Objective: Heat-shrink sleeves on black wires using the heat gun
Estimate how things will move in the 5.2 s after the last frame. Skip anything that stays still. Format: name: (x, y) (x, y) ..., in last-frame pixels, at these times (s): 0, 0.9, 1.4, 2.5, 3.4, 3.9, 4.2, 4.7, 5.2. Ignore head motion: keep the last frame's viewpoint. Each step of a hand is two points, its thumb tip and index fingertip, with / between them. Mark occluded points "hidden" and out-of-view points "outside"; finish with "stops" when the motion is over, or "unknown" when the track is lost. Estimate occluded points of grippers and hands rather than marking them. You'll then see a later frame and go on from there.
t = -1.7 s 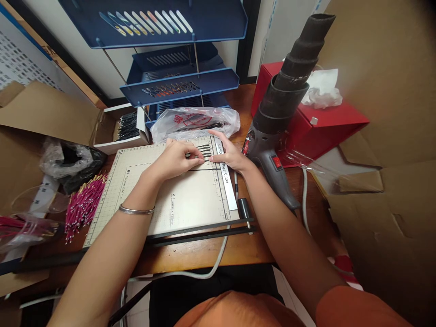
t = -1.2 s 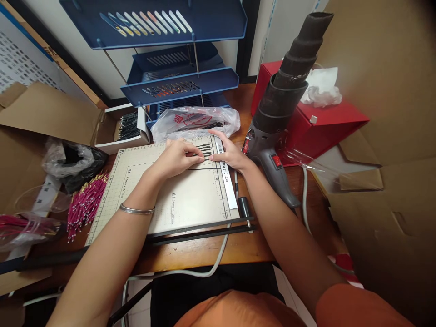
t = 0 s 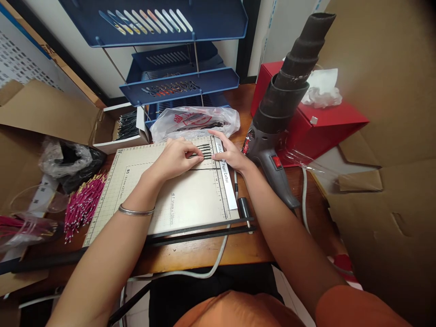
left hand: (202, 157)/(202, 161) (203, 157)/(202, 161) (204, 158)/(202, 161) (202, 155)/(200, 159) (203, 159)/(201, 161) (209, 168)/(208, 171) (202, 165)/(201, 167) stops

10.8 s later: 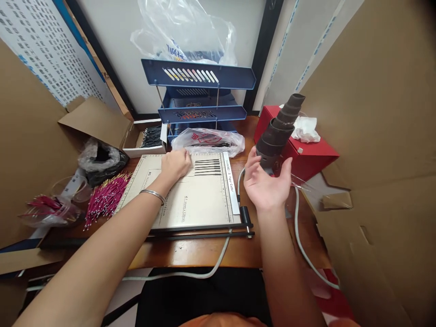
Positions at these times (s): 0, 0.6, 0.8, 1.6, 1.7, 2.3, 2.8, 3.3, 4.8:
dark gray heat gun: (270, 153) (259, 159) (292, 130) (300, 90) (295, 93) (297, 100) (295, 99) (297, 98) (289, 89)
left hand: (187, 152)/(184, 157) (189, 152)/(187, 157) (188, 152)/(187, 158) (189, 153)/(187, 159) (190, 156)/(188, 161) (186, 155)/(183, 162) (181, 156)/(178, 161) (170, 154)/(175, 157) (164, 162)/(162, 163)
right hand: (290, 155)/(258, 147) (271, 151)/(250, 150) (275, 117)/(253, 119) (264, 96)/(266, 82) (269, 98)/(277, 87) (267, 99)/(276, 87) (264, 100)/(272, 92) (264, 101)/(271, 88) (260, 97)/(266, 88)

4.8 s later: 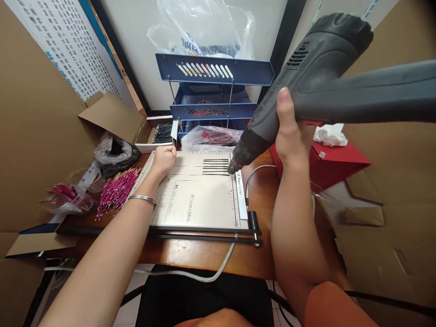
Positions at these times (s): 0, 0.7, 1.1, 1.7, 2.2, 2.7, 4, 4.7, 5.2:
dark gray heat gun: (315, 84) (316, 85) (311, 86) (309, 88) (306, 90) (308, 90) (312, 91) (309, 90) (309, 93)
left hand: (173, 159)/(171, 160) (201, 164)/(200, 151) (206, 170)/(202, 152) (207, 170)/(204, 153) (208, 171)/(205, 154) (206, 169)/(204, 154) (206, 165)/(204, 153) (206, 163)/(204, 153) (205, 161)/(204, 152)
right hand: (280, 93)/(287, 83) (280, 94)/(289, 80) (278, 94)/(286, 81) (271, 97)/(282, 82) (268, 99)/(281, 82) (275, 95)/(282, 85) (276, 95)/(285, 83) (273, 96)/(283, 84) (273, 98)/(284, 84)

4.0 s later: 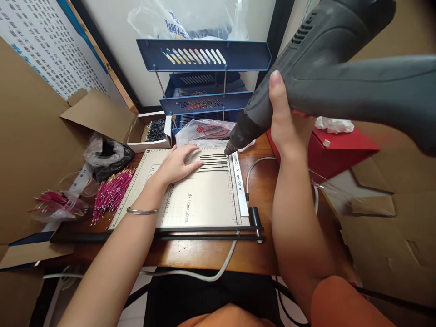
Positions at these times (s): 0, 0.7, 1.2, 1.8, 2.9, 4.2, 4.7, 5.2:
dark gray heat gun: (315, 69) (312, 68) (312, 72) (315, 73) (313, 80) (320, 72) (323, 69) (333, 69)
bunch of short black wires: (213, 163) (213, 163) (213, 163) (214, 163) (214, 162) (214, 164) (215, 164) (212, 171)
left hand: (203, 162)/(200, 149) (202, 159)/(200, 148) (201, 157)/(199, 147) (209, 164)/(211, 153) (207, 160)/(209, 153) (213, 170)/(209, 155) (211, 166)/(208, 152) (204, 187)/(203, 169)
right hand: (274, 78)/(284, 63) (270, 78)/(281, 64) (270, 80)/(283, 64) (277, 77)/(281, 71) (278, 93)/(287, 75) (282, 81)/(291, 68) (278, 85)/(296, 66) (290, 88)/(306, 66)

